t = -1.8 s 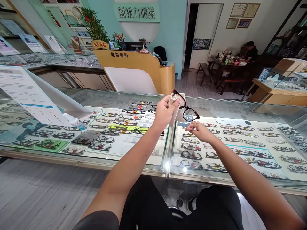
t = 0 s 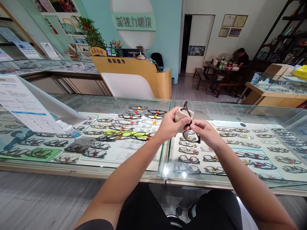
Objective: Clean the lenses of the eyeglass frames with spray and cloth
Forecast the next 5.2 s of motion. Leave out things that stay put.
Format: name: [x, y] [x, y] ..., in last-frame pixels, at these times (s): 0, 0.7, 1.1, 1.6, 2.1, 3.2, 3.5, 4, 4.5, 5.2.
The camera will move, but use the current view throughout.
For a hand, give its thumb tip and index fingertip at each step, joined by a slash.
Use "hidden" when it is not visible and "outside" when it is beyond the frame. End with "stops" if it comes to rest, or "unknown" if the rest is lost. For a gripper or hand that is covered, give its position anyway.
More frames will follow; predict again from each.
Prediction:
dark-rimmed eyeglasses: [189, 125] [190, 125] [192, 122] [203, 112] [199, 113] [200, 114] [200, 114] [201, 113] [201, 114] [207, 110]
beige cleaning cloth: [182, 118] [182, 118] [183, 122] [190, 129] [193, 130] [196, 133] [193, 129] [193, 132] [195, 134] [143, 137]
left hand: [192, 120]/[187, 117] [191, 120]/[186, 118] [183, 108]/[185, 112] [193, 118]/[191, 126] [200, 124]/[197, 126] [199, 121]/[196, 125] [204, 128]/[197, 122] [200, 124]/[196, 125] [200, 120]/[196, 124] [148, 137]/[147, 140]
right hand: [190, 126]/[189, 132] [190, 125]/[188, 131] [194, 121]/[192, 127] [206, 111]/[200, 113] [204, 112]/[198, 117] [204, 113]/[200, 117] [203, 114]/[199, 119] [204, 114]/[200, 117] [204, 116]/[199, 118] [212, 109]/[206, 112]

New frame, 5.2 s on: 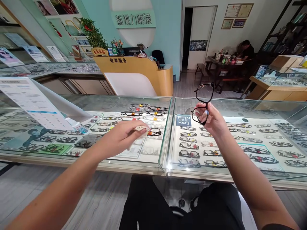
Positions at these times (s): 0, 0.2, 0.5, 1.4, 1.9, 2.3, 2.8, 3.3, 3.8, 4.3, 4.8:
dark-rimmed eyeglasses: [203, 104] [199, 107] [195, 109] [193, 118] [191, 75] [189, 67] [188, 70] [191, 70] [194, 69] stops
beige cleaning cloth: [141, 130] [128, 138] [126, 142] [110, 142] stops
left hand: [147, 130]/[146, 134] [135, 139]/[133, 139] [130, 142]/[132, 140] [188, 121]/[188, 98] [185, 88]/[165, 55] [186, 78]/[159, 46] [185, 82]/[161, 52] [186, 84]/[165, 55] [186, 83]/[166, 59] stops
right hand: [208, 103]/[202, 107] [204, 105]/[199, 109] [200, 108]/[196, 112] [194, 116]/[194, 122] [202, 89]/[204, 72] [200, 85]/[209, 60] [200, 86]/[206, 64] [204, 84]/[209, 62] [207, 82]/[218, 54] stops

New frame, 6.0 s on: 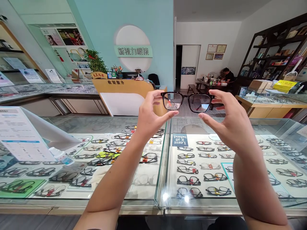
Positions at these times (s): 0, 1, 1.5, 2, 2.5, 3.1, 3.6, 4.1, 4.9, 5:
dark-rimmed eyeglasses: [187, 102] [187, 102] [185, 102] [188, 102] [186, 101] [180, 101] [187, 101] [188, 102] [176, 104] [177, 104]
right hand: [203, 114]/[206, 92] [213, 97]/[205, 93] [213, 96]/[206, 93] [213, 94]/[204, 99] [212, 95]/[206, 92] [210, 98]/[204, 95] [214, 94]/[205, 93] [213, 93]/[205, 93] [202, 100]/[192, 96] [202, 100]/[192, 96]

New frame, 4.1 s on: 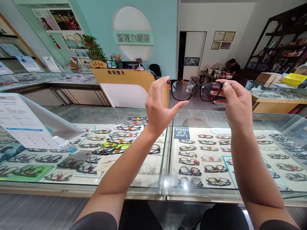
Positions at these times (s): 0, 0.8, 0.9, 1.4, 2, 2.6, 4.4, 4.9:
dark-rimmed eyeglasses: [198, 90] [185, 93] [185, 93] [190, 103] [188, 105] [178, 113] [152, 140] [152, 140]
left hand: [188, 105]/[170, 78] [182, 101]/[167, 77] [182, 101]/[169, 78] [186, 108]/[180, 84] [188, 110]/[183, 82] [182, 117]/[177, 120] unknown
right hand: [224, 82]/[215, 83] [214, 89]/[202, 84] [213, 89]/[201, 84] [196, 102]/[193, 104] [192, 106]/[188, 109] [178, 122]/[175, 117] [190, 131]/[191, 134] [189, 132]/[191, 135]

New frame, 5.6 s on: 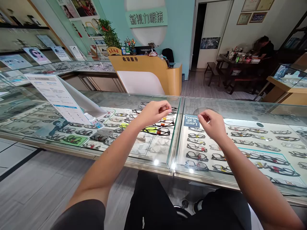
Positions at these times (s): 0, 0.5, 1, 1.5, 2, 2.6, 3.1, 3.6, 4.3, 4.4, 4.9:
clear-framed eyeglasses: [164, 118] [163, 117] [164, 114] [191, 114] [190, 114] [189, 109] [193, 112] [182, 102] [192, 112] [195, 111] [201, 108]
left hand: [171, 113]/[169, 115] [162, 115]/[163, 116] [163, 112]/[163, 113] [191, 115]/[188, 117] [190, 118]/[188, 117] [185, 115]/[184, 116] [188, 119]/[187, 119] [181, 110]/[179, 111] [188, 121]/[190, 118] [182, 121]/[184, 115] [97, 114]/[80, 115]
right hand: [200, 116]/[201, 120] [200, 116]/[200, 120] [200, 116]/[200, 120] [194, 118]/[193, 119] [192, 118]/[193, 122] [212, 108]/[210, 105] [196, 116]/[199, 111] [201, 119]/[199, 112] [188, 125]/[187, 119] [191, 124]/[189, 117] [196, 119]/[193, 111]

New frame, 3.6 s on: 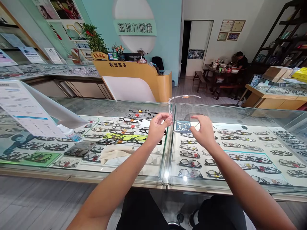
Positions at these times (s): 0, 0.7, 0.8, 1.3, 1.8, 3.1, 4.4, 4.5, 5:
clear-framed eyeglasses: [174, 110] [184, 119] [187, 118] [193, 115] [197, 111] [184, 121] [194, 115] stops
small spray bottle: [71, 135] [71, 135] [71, 135] [64, 134] [85, 117] [174, 123] [142, 116] [120, 116] [82, 132]
left hand: [173, 118]/[171, 118] [181, 129]/[182, 126] [174, 130]/[176, 123] [76, 125]/[53, 128] [99, 114]/[93, 118] [176, 115]/[177, 128] [144, 113]/[148, 121] [125, 115]/[126, 119] [91, 133]/[86, 135]
right hand: [193, 126]/[190, 119] [181, 133]/[180, 126] [183, 131]/[182, 125] [189, 127]/[185, 118] [193, 123]/[190, 115] [187, 133]/[179, 131] [195, 122]/[186, 117] stops

